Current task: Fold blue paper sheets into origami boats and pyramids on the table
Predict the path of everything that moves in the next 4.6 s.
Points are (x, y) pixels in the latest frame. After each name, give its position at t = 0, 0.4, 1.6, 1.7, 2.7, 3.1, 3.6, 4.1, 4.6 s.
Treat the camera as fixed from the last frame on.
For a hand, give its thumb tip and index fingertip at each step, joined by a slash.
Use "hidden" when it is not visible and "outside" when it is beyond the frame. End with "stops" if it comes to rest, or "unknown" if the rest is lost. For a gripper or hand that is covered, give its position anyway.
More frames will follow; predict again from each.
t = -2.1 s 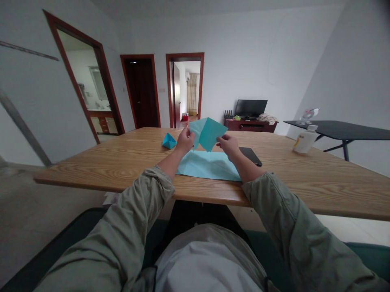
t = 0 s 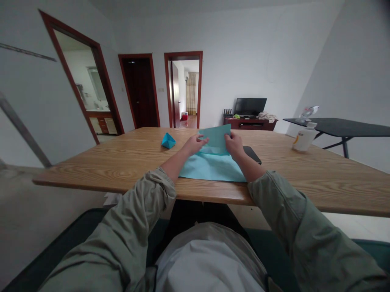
light blue folded origami paper: (214, 140) (206, 137) (204, 155) stops
left hand: (207, 139)/(203, 136) (204, 134)/(205, 132) (197, 158)/(200, 151) (198, 159)/(200, 153) (200, 166)/(206, 157) (194, 162)/(200, 158) (194, 159)/(197, 157) (201, 157)/(201, 158) (194, 154)/(196, 152)
right hand: (225, 135)/(220, 136) (217, 134)/(210, 139) (212, 159)/(207, 152) (210, 160)/(205, 154) (206, 164)/(202, 154) (208, 164)/(203, 156) (209, 165)/(204, 158) (211, 158)/(209, 159) (215, 155)/(212, 154)

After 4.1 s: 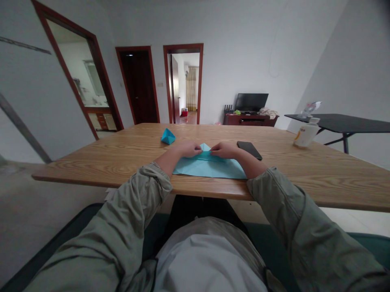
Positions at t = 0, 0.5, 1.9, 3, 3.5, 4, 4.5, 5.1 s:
left hand: (201, 153)/(201, 154) (194, 150)/(196, 148) (191, 155)/(197, 153) (195, 154)/(196, 153) (195, 154)/(196, 153) (196, 155)/(200, 155) (194, 152)/(199, 149) (194, 157)/(193, 147)
right hand: (211, 154)/(209, 155) (215, 151)/(212, 150) (216, 154)/(211, 153) (217, 148)/(219, 147) (215, 152)/(215, 150) (216, 155)/(213, 157) (216, 153)/(213, 153) (216, 156)/(215, 151)

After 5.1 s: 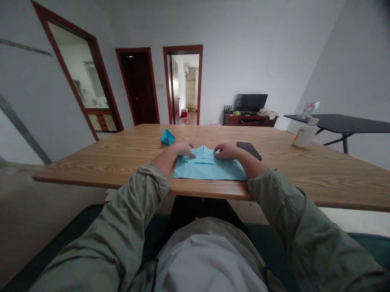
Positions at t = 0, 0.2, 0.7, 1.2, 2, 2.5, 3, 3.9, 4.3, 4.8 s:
light blue folded origami paper: (204, 155) (204, 153) (205, 138) (208, 130) (206, 132) (205, 136) (204, 135) (204, 130) (204, 134) (202, 148)
left hand: (194, 157)/(193, 148) (193, 152)/(193, 148) (191, 136)/(190, 134) (195, 132)/(193, 131) (197, 132)/(200, 131) (195, 137)/(195, 136) (188, 136)/(191, 132) (188, 128)/(187, 130) (190, 139)/(190, 139) (187, 149)/(188, 143)
right hand: (216, 156)/(214, 152) (215, 155)/(215, 152) (215, 142)/(219, 145) (217, 135)/(220, 139) (218, 135)/(219, 127) (220, 137)/(219, 137) (222, 137)/(223, 136) (227, 132)/(221, 133) (220, 141)/(219, 142) (219, 151)/(218, 148)

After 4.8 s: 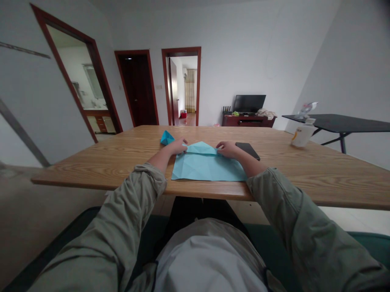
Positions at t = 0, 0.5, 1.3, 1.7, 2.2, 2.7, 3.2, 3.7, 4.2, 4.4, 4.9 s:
left hand: (186, 150)/(187, 144) (190, 155)/(186, 148) (189, 155)/(186, 149) (189, 154)/(187, 148) (188, 154)/(187, 148) (188, 155)/(186, 148) (187, 154)/(186, 150) stops

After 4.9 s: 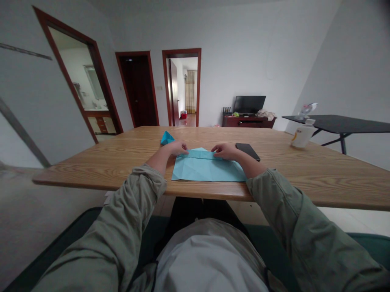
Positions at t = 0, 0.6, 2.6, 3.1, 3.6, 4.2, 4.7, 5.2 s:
light blue folded origami paper: (200, 153) (199, 153) (201, 154) (203, 154) (203, 155) (197, 154) (209, 134) (207, 137)
left hand: (187, 155)/(186, 152) (185, 155)/(184, 154) (186, 156)/(185, 153) (186, 155)/(186, 153) (192, 159)/(189, 153) (190, 155)/(192, 149) (201, 133)/(199, 127) (208, 143)/(207, 131)

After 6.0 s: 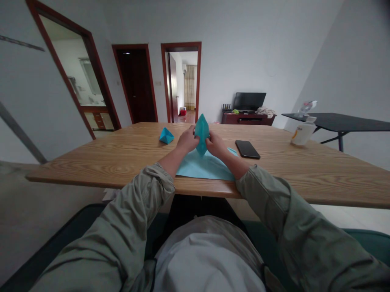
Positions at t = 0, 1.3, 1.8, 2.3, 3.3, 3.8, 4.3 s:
light blue folded origami paper: (202, 133) (201, 152) (200, 152) (200, 154) (202, 151) (205, 142) (205, 143)
left hand: (197, 137)/(199, 129) (195, 155)/(198, 155) (193, 150)/(189, 151) (195, 155)/(191, 152) (195, 153)/(195, 150) (196, 146)/(198, 143) (206, 141)/(202, 133)
right hand: (206, 139)/(201, 132) (209, 153)/(206, 153) (208, 149)/(211, 153) (209, 153)/(203, 150) (204, 151)/(205, 143) (203, 146)/(207, 130) (205, 140)/(207, 133)

